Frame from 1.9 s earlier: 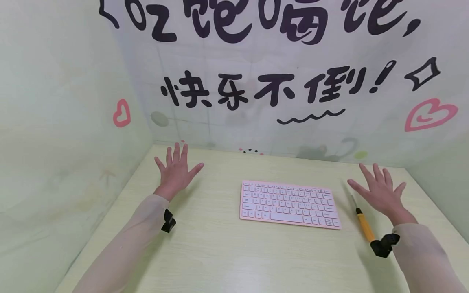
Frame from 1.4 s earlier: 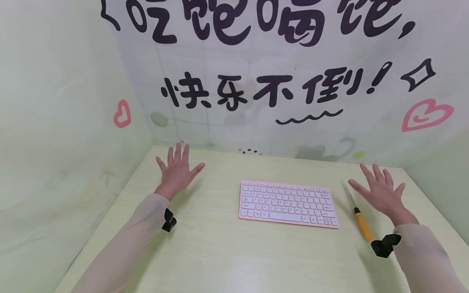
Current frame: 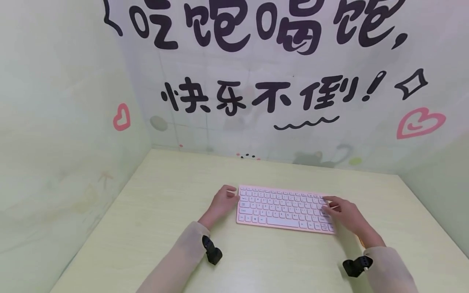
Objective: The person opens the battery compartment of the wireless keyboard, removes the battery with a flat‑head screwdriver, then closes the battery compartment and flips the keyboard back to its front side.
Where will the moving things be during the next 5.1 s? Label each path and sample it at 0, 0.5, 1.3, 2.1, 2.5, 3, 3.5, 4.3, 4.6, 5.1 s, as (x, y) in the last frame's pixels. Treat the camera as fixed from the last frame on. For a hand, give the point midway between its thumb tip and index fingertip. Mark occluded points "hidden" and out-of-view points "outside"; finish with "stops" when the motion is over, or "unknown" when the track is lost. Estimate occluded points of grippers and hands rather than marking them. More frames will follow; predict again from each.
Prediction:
pink wireless keyboard: (284, 208) (284, 208) (284, 208) (283, 206) (284, 204) (284, 204) (280, 202) (279, 200) stops
left hand: (238, 194) (242, 195) (242, 195) (240, 192) (240, 188) (240, 186) (238, 185) (236, 178) (236, 176) (236, 173)
right hand: (325, 206) (326, 206) (325, 205) (326, 203) (327, 201) (327, 200) (324, 198) (321, 199) stops

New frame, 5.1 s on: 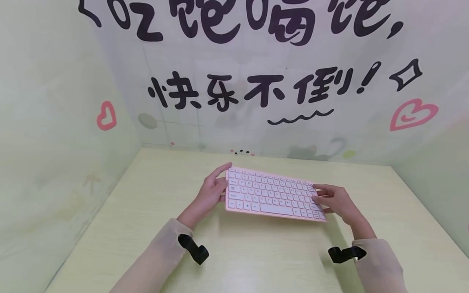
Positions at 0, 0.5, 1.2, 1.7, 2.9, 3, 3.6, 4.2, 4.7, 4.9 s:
pink wireless keyboard: (273, 194) (272, 191) (265, 184) (265, 179) (261, 170) (259, 170) (257, 166) (259, 163) (262, 161) (264, 160)
left hand: (229, 172) (229, 167) (224, 158) (226, 150) (232, 136) (232, 136) (236, 129) (240, 126) (245, 125) (250, 125)
right hand: (315, 193) (313, 193) (308, 191) (307, 189) (276, 194) (273, 195) (265, 196) (267, 190) (273, 187) (274, 186)

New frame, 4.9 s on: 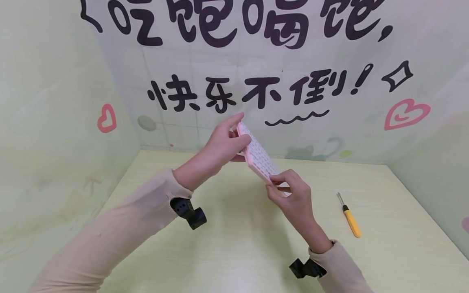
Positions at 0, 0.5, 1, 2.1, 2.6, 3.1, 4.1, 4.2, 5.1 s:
pink wireless keyboard: (261, 159) (260, 156) (270, 157) (281, 157) (284, 154) (292, 151) (304, 150) (305, 150) (309, 157)
small pink battery cover: hidden hidden hidden hidden hidden hidden (312, 110) (313, 110) (325, 120)
left hand: (247, 125) (257, 124) (272, 120) (297, 121) (298, 121) (295, 142) (264, 177) (263, 179) (251, 181)
right hand: (271, 184) (269, 183) (278, 179) (290, 173) (295, 170) (302, 166) (319, 165) (320, 165) (325, 171)

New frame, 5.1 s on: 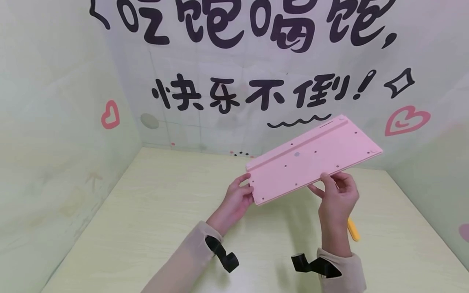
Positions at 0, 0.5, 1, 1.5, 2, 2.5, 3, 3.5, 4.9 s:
pink wireless keyboard: (311, 160) (306, 163) (294, 165) (286, 170) (282, 179) (280, 193) (278, 201) (280, 204) (281, 207)
small pink battery cover: (328, 123) (325, 128) (314, 133) (308, 141) (309, 156) (307, 173) (304, 184) (306, 188) (308, 192)
left hand: (253, 182) (250, 182) (237, 179) (231, 178) (230, 180) (233, 190) (235, 197) (239, 198) (240, 202)
right hand: (327, 174) (324, 175) (327, 176) (348, 175) (338, 177) (332, 193) (325, 205) (325, 212) (327, 217)

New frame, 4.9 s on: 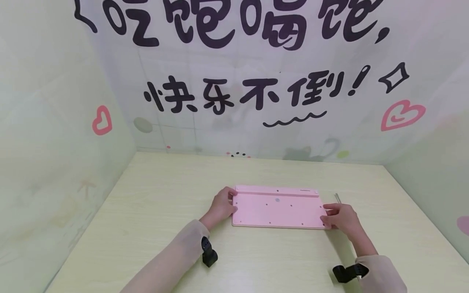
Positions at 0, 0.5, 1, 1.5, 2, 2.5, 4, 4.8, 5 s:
left hand: (237, 203) (238, 203) (240, 202) (252, 193) (271, 192) (284, 189) (303, 196) (306, 195) (307, 195)

